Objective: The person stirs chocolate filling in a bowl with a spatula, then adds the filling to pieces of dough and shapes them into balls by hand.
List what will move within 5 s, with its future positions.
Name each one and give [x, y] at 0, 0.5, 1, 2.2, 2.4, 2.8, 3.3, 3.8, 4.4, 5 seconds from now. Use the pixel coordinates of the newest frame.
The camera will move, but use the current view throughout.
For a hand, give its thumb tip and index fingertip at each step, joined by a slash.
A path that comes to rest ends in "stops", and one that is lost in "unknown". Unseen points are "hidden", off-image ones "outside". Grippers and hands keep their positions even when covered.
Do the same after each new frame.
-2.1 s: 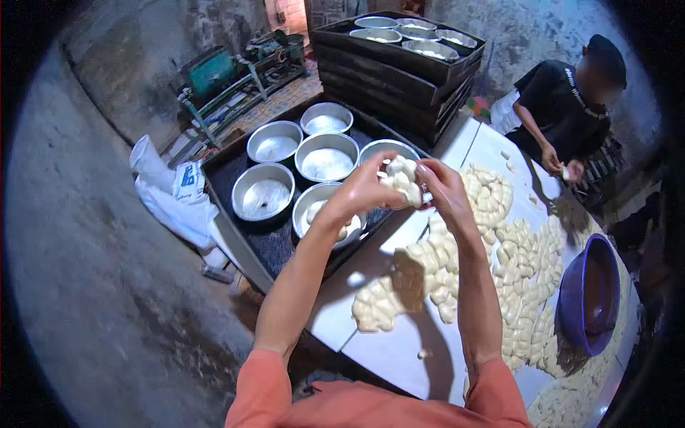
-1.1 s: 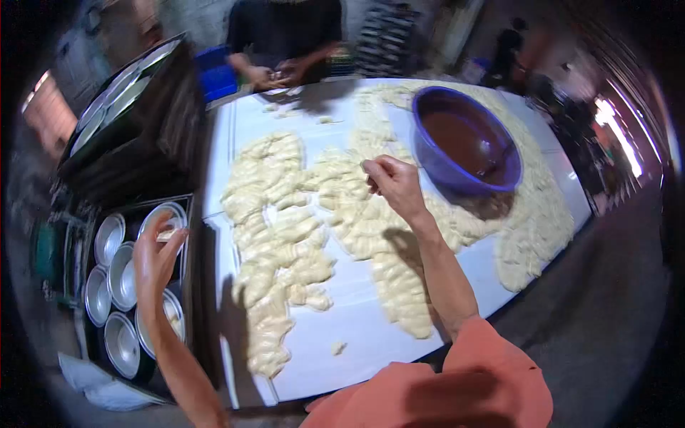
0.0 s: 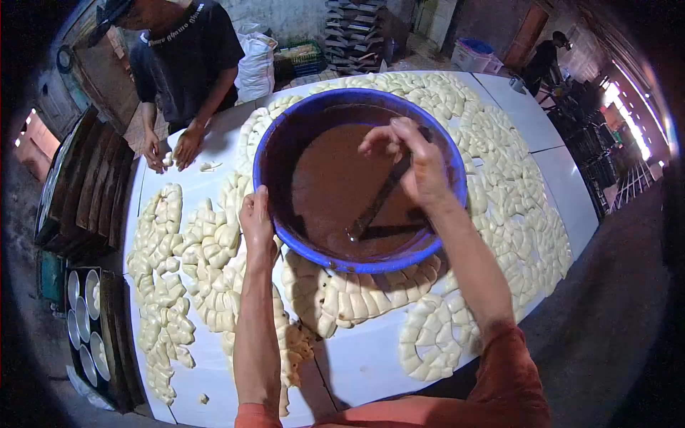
dark spatula: [383, 195] [400, 126] [382, 193] [350, 186] [378, 141] [402, 170] [318, 182] [364, 215] [380, 160] [367, 196]
left hand: [261, 185]/[266, 200] [260, 187]/[268, 198] [256, 188]/[267, 204] [253, 189]/[271, 185] [252, 189]/[271, 186] [253, 190]/[271, 187] [252, 189]/[271, 190] [252, 189]/[271, 185] [255, 190]/[272, 192] [252, 190]/[270, 196]
right hand: [392, 123]/[385, 143] [432, 64]/[423, 88] [454, 117]/[444, 154] [401, 135]/[394, 170] [426, 80]/[414, 105] [475, 116]/[462, 147] [344, 141]/[353, 184] [412, 160]/[394, 185] [404, 99]/[399, 129] [453, 141]/[436, 174]

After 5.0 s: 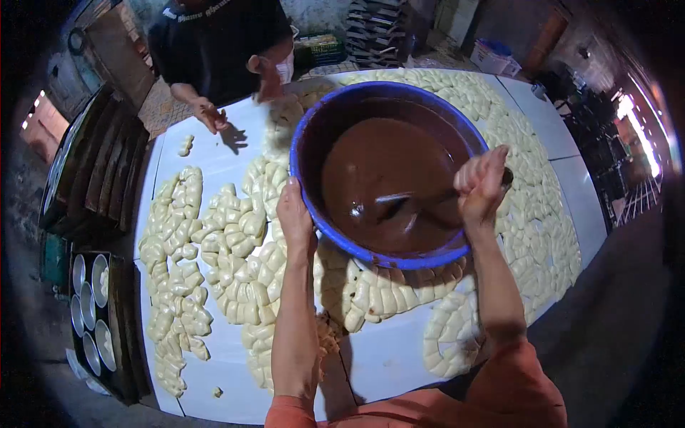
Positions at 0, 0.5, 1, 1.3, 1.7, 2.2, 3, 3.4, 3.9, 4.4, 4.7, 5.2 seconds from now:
dark spatula: [444, 196] [403, 145] [367, 138] [394, 148] [434, 157] [466, 199] [477, 220] stops
small pale dough piece: hidden hidden hidden hidden hidden hidden [187, 351] [201, 350] [194, 349] [198, 367] [229, 351] [290, 366]
left hand: [289, 177]/[308, 185] [291, 178]/[309, 179] [291, 176]/[310, 181] [290, 177]/[309, 181] [291, 177]/[307, 181] [287, 259]/[297, 265] [177, 365]/[177, 361] [185, 354]/[179, 343] [191, 355]/[181, 341] [199, 354]/[196, 349] [229, 379]/[199, 342] [279, 361]/[244, 318]
right hand: [503, 148]/[483, 177] [432, 80]/[418, 102] [350, 76]/[343, 86] [402, 73]/[395, 102] [481, 99]/[467, 128] [535, 169]/[514, 188] [193, 362]/[188, 344] [202, 339]/[207, 338] [191, 347]/[198, 344] [193, 367]/[197, 364] [230, 356]/[231, 337] [291, 361]/[299, 350]

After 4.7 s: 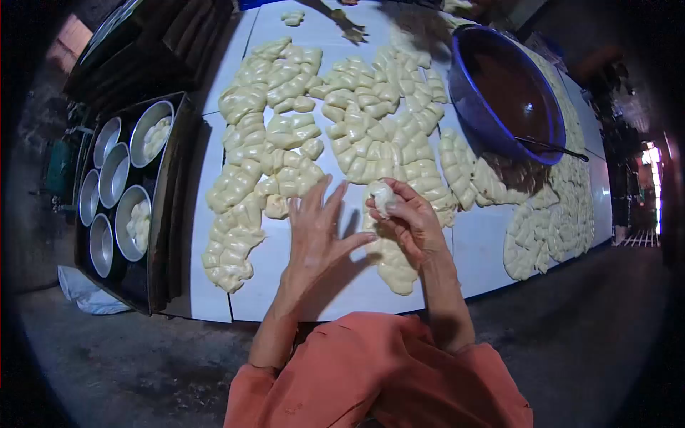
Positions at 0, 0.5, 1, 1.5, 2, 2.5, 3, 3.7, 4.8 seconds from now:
small pale dough piece: [382, 198] [455, 208] [524, 131] [516, 134] [476, 201] [451, 217] [453, 225] [321, 265] [327, 262]
small pale dough piece: hidden hidden hidden hidden hidden hidden hidden [271, 214] [318, 175]
left hand: [369, 238]/[343, 185] [469, 196]/[444, 147] [482, 197]/[476, 181] [476, 184]/[472, 177] [473, 192]/[473, 195] [464, 212]/[457, 204] [462, 222]/[463, 214] [297, 259]/[289, 245] [318, 192]/[311, 169]
right hand: [391, 201]/[383, 183] [469, 202]/[471, 194] [537, 118]/[532, 121] [523, 116]/[520, 123] [502, 194]/[494, 186] [463, 215]/[459, 210] [469, 229]/[476, 216] [324, 268]/[326, 261] [319, 178]/[323, 174]

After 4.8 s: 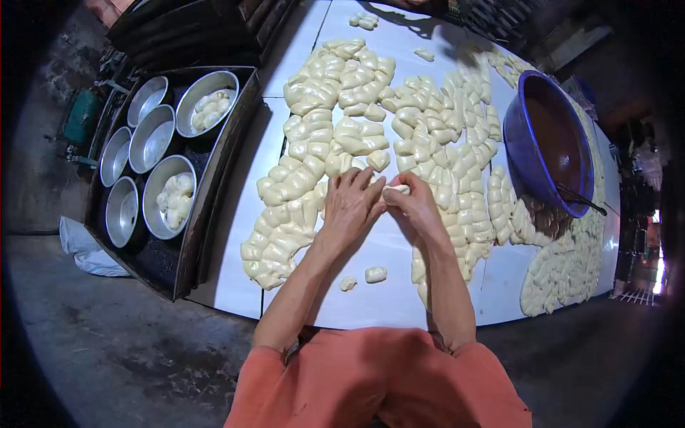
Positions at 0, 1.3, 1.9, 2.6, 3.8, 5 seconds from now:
small pale dough piece: [395, 192] [549, 220] [551, 175] [467, 210] [389, 233] [371, 259]
left hand: [383, 206]/[382, 182] [550, 234]/[536, 191] [510, 221]/[505, 210] [449, 204]/[448, 204] [386, 233]/[389, 223] [367, 201]/[369, 176]
right hand: [387, 192]/[390, 189] [564, 216]/[561, 206] [548, 168]/[544, 169] [477, 220]/[477, 196] [389, 219]/[395, 219] [390, 187]/[390, 178]

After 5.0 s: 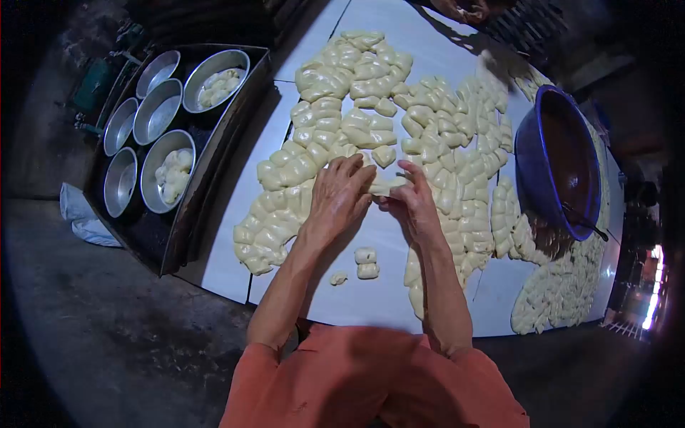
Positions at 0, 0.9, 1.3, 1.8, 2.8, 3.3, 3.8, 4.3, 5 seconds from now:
small pale dough piece: [385, 187] [437, 220] [482, 229] [566, 206] [489, 216] [404, 204] [392, 204] [383, 229] [384, 259]
left hand: [367, 196]/[373, 170] [440, 239]/[427, 211] [488, 236]/[479, 190] [533, 250]/[525, 208] [478, 211]/[485, 215] [404, 209]/[395, 190] [395, 208]/[397, 201] [385, 232]/[383, 221] [371, 281]/[364, 239]
right hand: [393, 185]/[394, 175] [449, 226]/[441, 206] [480, 234]/[486, 218] [582, 205]/[579, 201] [512, 201]/[508, 194] [409, 218]/[409, 204] [397, 229]/[399, 207] [384, 220]/[392, 211] [399, 247]/[405, 245]

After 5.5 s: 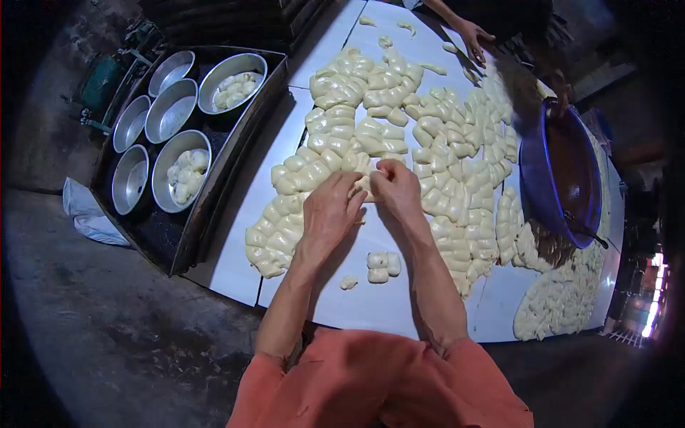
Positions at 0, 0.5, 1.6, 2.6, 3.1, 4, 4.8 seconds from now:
small pale dough piece: [367, 184] [384, 188] [412, 192] [466, 222] [540, 239] [534, 211] [428, 230]
left hand: [362, 194]/[356, 177] [373, 185]/[373, 164] [398, 209]/[401, 186] [457, 228]/[455, 202] [545, 250]/[536, 200] [518, 210]/[518, 208] [427, 210]/[425, 205]
right hand: [379, 173]/[382, 172] [383, 184]/[388, 179] [407, 195]/[407, 186] [467, 223]/[469, 210] [552, 232]/[545, 220] [546, 193]/[542, 190] [426, 223]/[421, 210]

